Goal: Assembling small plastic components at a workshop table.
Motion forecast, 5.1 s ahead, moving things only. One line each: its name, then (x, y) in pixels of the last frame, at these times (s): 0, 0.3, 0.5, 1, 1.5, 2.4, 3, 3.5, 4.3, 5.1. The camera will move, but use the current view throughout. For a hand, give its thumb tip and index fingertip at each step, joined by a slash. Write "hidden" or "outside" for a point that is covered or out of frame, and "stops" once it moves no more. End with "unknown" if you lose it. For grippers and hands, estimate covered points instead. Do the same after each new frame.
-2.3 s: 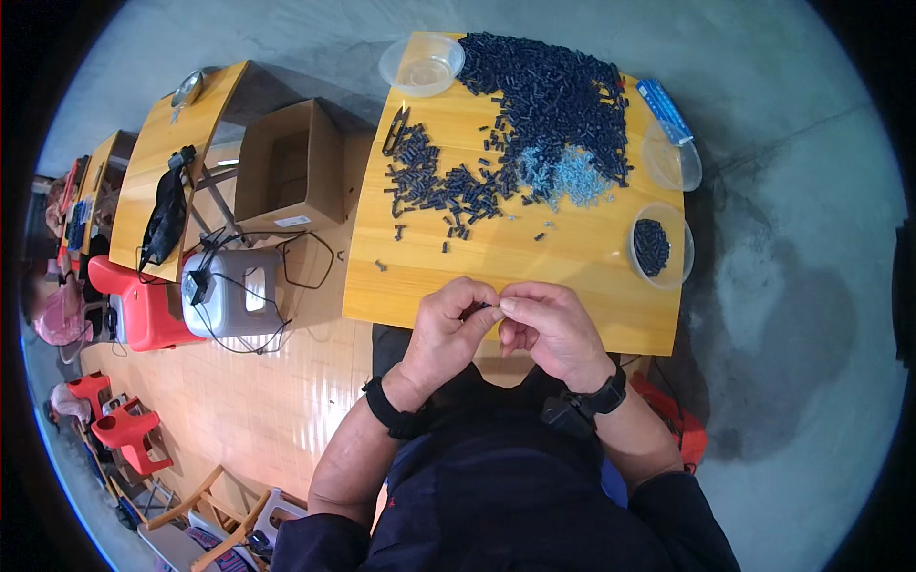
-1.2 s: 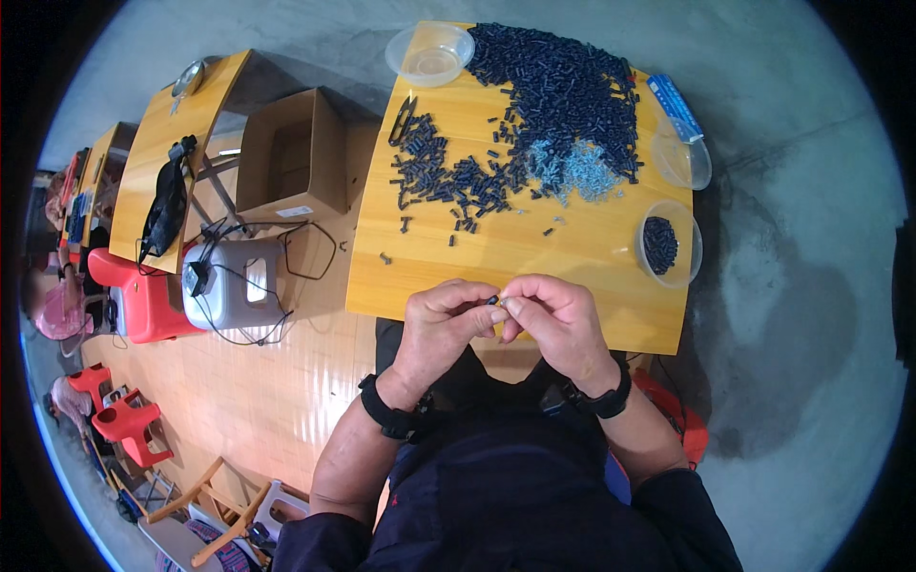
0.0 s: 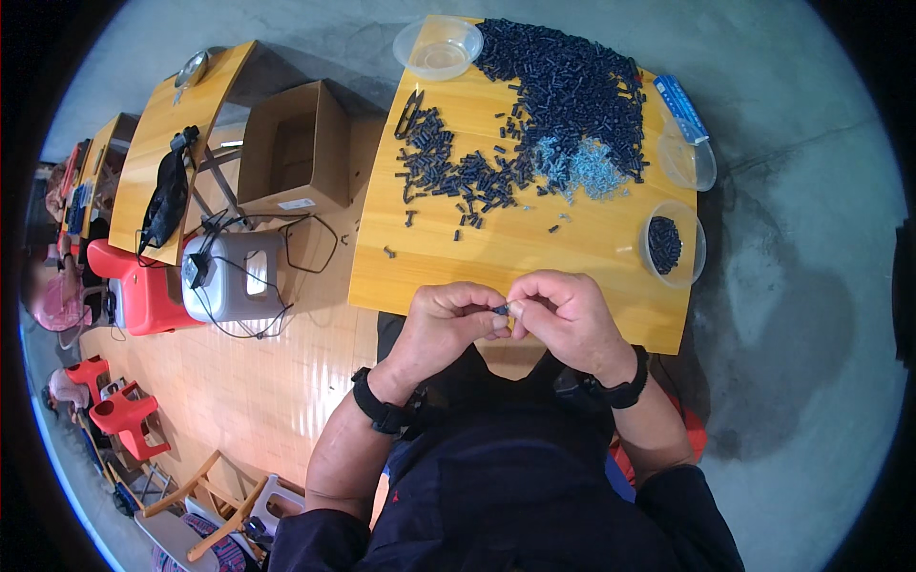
dark plastic sleeve: (499, 309) (499, 308) (491, 302) (476, 287) (492, 319) (504, 325) (506, 319) (503, 323) (498, 330) (494, 323)
tiny light blue insert: (508, 307) (507, 306) (511, 299) (502, 295) (505, 306) (511, 327) (511, 321) hidden hidden hidden
left hand: (501, 320)/(507, 309) (497, 317)/(502, 308) (494, 316)/(499, 297) (480, 295)/(477, 284) (493, 327)/(489, 316) (496, 330)/(503, 326) (495, 323)/(505, 326) (497, 329)/(507, 330) (496, 339)/(501, 334) (489, 331)/(496, 322)
right hand: (518, 306)/(513, 310) (517, 303)/(510, 310) (521, 295)/(515, 298) (514, 293)/(504, 293) (508, 313)/(500, 317) (524, 327)/(512, 329) (522, 325)/(514, 319) (520, 336)/(513, 331) (556, 238)/(556, 229) (562, 250)/(563, 241)

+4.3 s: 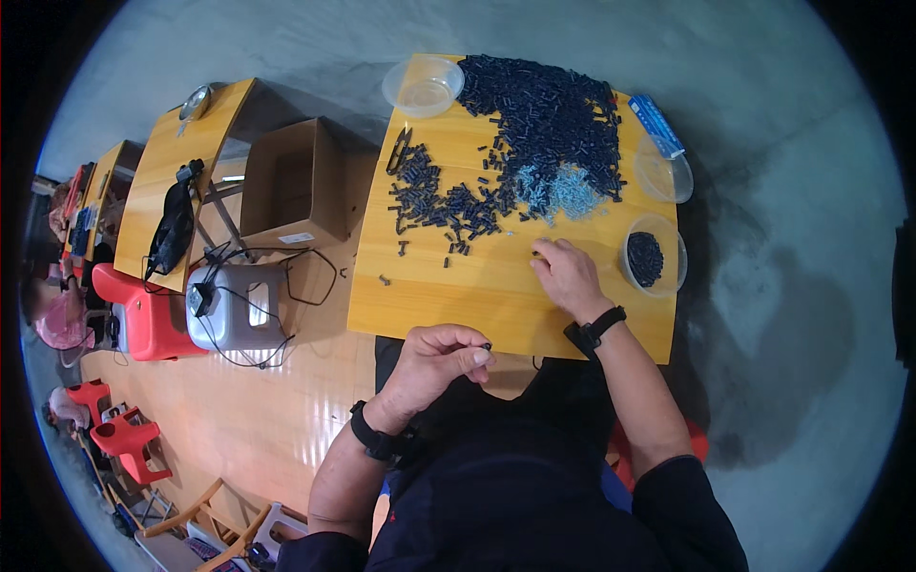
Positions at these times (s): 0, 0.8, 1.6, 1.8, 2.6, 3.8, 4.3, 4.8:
left hand: (484, 354)/(488, 349) (476, 347)/(482, 338) (484, 358)/(491, 350) (485, 359)/(494, 352) (492, 359)/(499, 350) (497, 352)/(504, 352) stops
right hand: (539, 260)/(540, 252) (546, 271)/(546, 263) (511, 344)/(504, 343) (508, 347)/(501, 346) (507, 351)/(498, 350) (509, 334)/(506, 342) (512, 337)/(508, 346) (517, 328)/(513, 342)

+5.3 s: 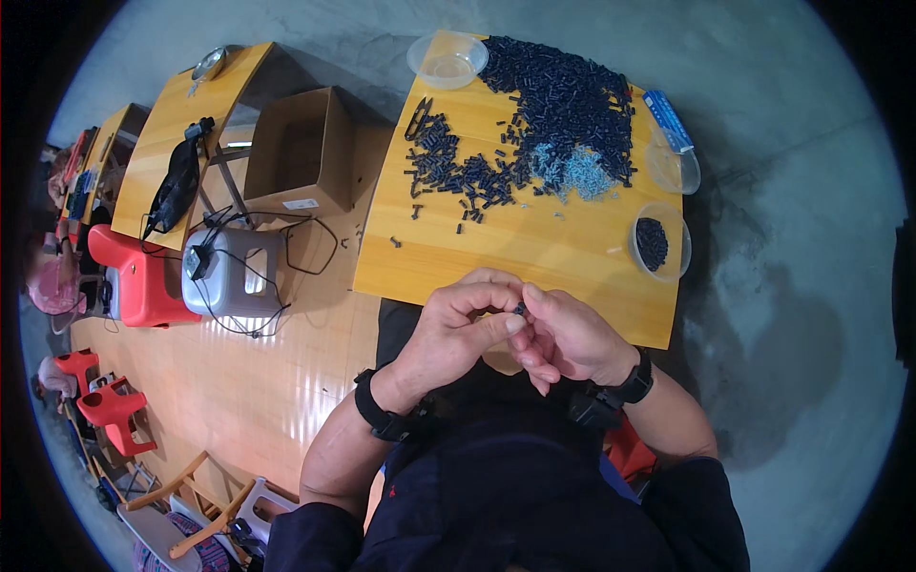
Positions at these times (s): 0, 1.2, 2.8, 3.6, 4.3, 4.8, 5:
left hand: (516, 321)/(526, 310) (513, 332)/(526, 318) (455, 236)/(447, 235) stops
right hand: (534, 278)/(525, 340) (507, 291)/(515, 345) (536, 278)/(540, 279) (510, 211)/(516, 205) (502, 197)/(507, 193) stops

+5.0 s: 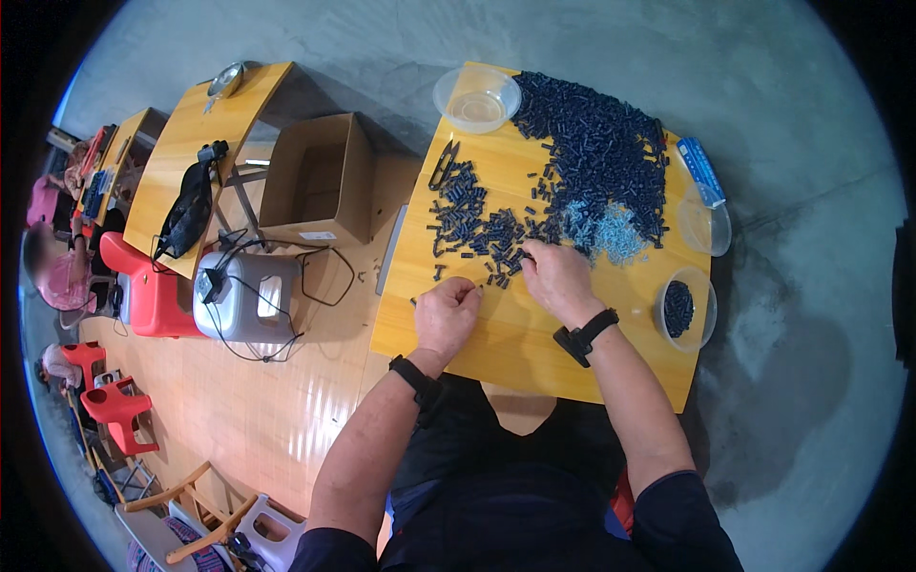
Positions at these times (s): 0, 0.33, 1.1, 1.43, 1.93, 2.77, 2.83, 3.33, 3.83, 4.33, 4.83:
dark plastic sleeve: hidden hidden (531, 280) (523, 318) (524, 368) (521, 367) (519, 369) (501, 355) (502, 347) (504, 338) (494, 330)
left hand: (476, 291)/(471, 292) (477, 290)/(472, 292) (472, 294)/(469, 288) (504, 327)/(503, 307) (527, 376)/(524, 370) (520, 375)/(521, 373) (517, 375)/(518, 374) (501, 360)/(502, 363) unknown
right hand: (529, 260)/(529, 253) (529, 261)/(535, 261) (539, 281)/(530, 280) (538, 318)/(526, 314) (536, 366)/(525, 370) (555, 323)/(547, 324) (561, 303)/(554, 302) (551, 266)/(548, 258) (563, 284)/(558, 284) (563, 293)/(556, 291) (588, 282)/(585, 282)

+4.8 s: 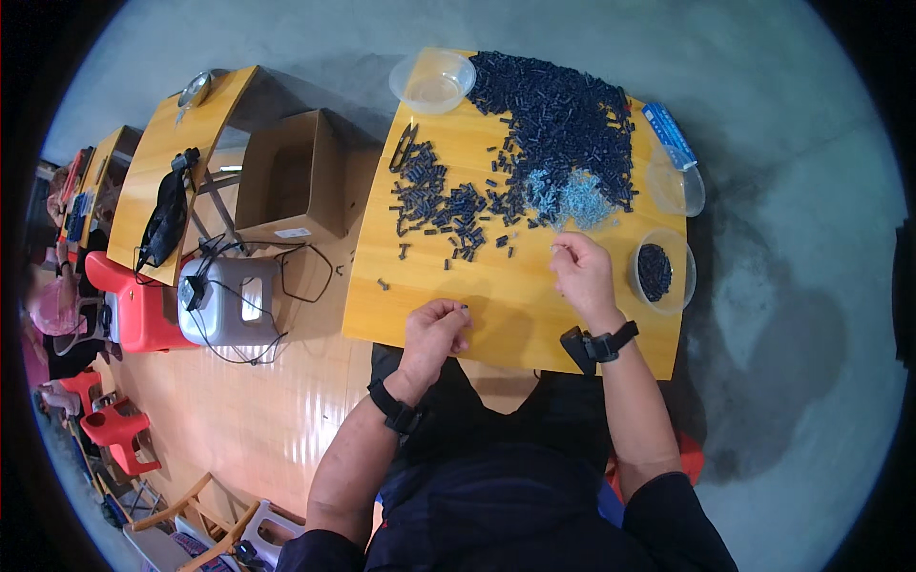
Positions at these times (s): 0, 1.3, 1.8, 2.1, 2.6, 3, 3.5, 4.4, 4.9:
dark plastic sleeve: (464, 306) (467, 314) (488, 309) (486, 315) (488, 313) (501, 327) (507, 346) (504, 338) (502, 334)
tiny light blue insert: hidden (549, 251) (530, 286) (533, 294) (526, 322) (524, 328) (515, 349) (508, 339) (505, 334)
left hand: (465, 313)/(467, 314) (467, 320)/(468, 320) (485, 316)/(488, 312) (484, 324)/(486, 317) (486, 321)/(489, 314) (496, 337)/(501, 328) (502, 354)/(509, 344) (507, 353)/(511, 354) (496, 342)/(506, 336)
right hand: (556, 251)/(553, 251) (556, 257)/(554, 259) (541, 285)/(533, 284) (541, 293)/(534, 285) (533, 323)/(523, 323) (537, 328)/(525, 327) (529, 345)/(525, 344) (520, 347)/(517, 347) (523, 344)/(513, 335)

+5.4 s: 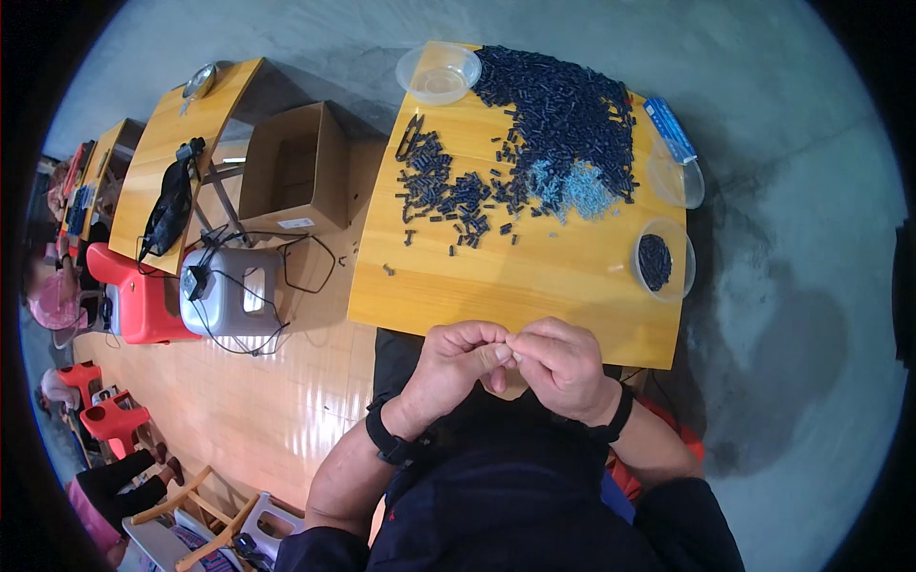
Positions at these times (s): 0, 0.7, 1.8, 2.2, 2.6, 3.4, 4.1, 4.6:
dark plastic sleeve: (499, 315) (486, 314) (501, 316) (504, 320) (505, 322) (511, 331) (499, 327) hidden
small dark plastic pin: (514, 239) hidden (517, 318) (511, 318) (513, 323) (517, 329) (504, 329) hidden
left hand: (504, 346)/(514, 347) (482, 322)/(490, 315) (496, 326)/(504, 321) (499, 329)/(509, 325) (500, 331)/(507, 328) (502, 336)/(510, 339) (497, 332)/(506, 330) (511, 339)/(523, 334)
right hand: (520, 350)/(513, 345) (511, 239)/(523, 240) (525, 307)/(522, 308) (524, 310)/(521, 313) (526, 318)/(524, 323) (531, 325)/(526, 327) (520, 322)/(519, 326) (523, 332)/(519, 337)

